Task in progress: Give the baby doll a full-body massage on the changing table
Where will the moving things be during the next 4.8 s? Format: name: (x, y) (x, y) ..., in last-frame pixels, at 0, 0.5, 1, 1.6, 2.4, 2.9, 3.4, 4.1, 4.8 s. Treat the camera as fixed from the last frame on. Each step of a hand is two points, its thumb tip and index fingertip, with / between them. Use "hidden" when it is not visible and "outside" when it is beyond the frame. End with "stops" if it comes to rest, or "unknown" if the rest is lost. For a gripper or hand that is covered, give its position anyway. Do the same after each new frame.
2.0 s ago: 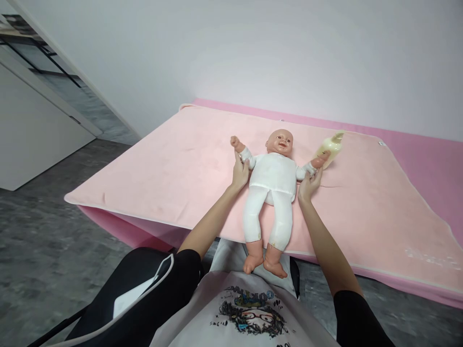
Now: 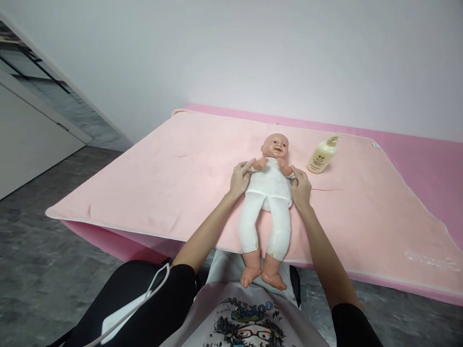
left hand: (249, 171)/(254, 159) (243, 165)/(241, 155) (209, 167)/(194, 164) (200, 243)/(172, 231) (211, 287)/(199, 285) (233, 289)/(226, 277) (237, 261)/(236, 253) (243, 235)/(248, 227) (238, 255)/(249, 248)
right hand: (297, 180)/(291, 166) (309, 176)/(319, 170) (317, 180)/(335, 177) (335, 189)/(348, 186) (317, 199)/(316, 192) (309, 199)/(309, 192) (304, 197)/(303, 191) (302, 196)/(303, 191) (314, 171)/(310, 174)

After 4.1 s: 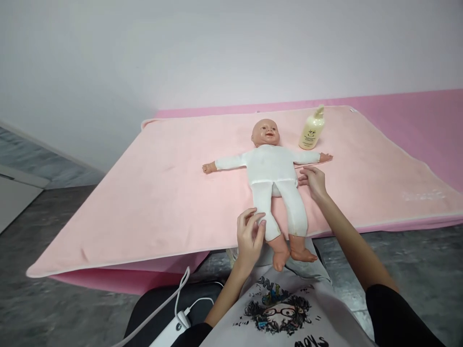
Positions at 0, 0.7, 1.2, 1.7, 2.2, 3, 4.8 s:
left hand: (262, 223)/(264, 216) (262, 244)/(271, 233) (283, 249)/(261, 232) (273, 250)/(260, 232) (246, 210)/(248, 197) (243, 145)/(240, 147) (243, 163)/(242, 161)
right hand: (304, 172)/(303, 168) (307, 147)/(305, 150) (308, 146)/(321, 143) (308, 146)/(318, 145) (302, 146)/(307, 143) (286, 146)/(286, 147) unknown

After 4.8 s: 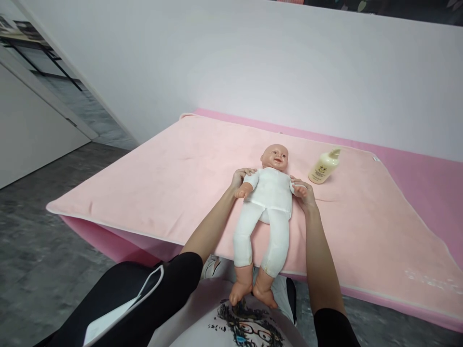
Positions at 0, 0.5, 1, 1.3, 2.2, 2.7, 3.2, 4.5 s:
left hand: (249, 176)/(248, 175) (255, 172)/(256, 162) (257, 169)/(252, 162) (256, 171)/(256, 166) (249, 175)/(249, 167) (252, 177)/(254, 176) (253, 169)/(253, 166) (247, 173)/(246, 173)

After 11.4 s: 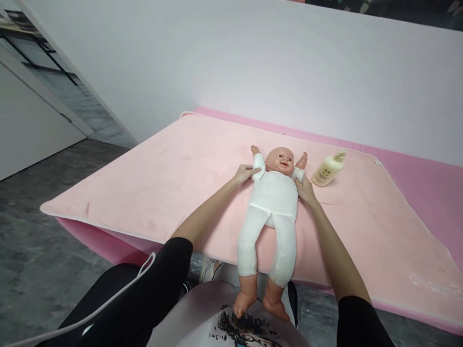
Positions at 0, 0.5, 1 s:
left hand: (262, 169)/(260, 171) (259, 170)/(255, 172) (229, 177)/(227, 173)
right hand: (295, 179)/(293, 176) (294, 180)/(295, 178) (325, 199)/(329, 192)

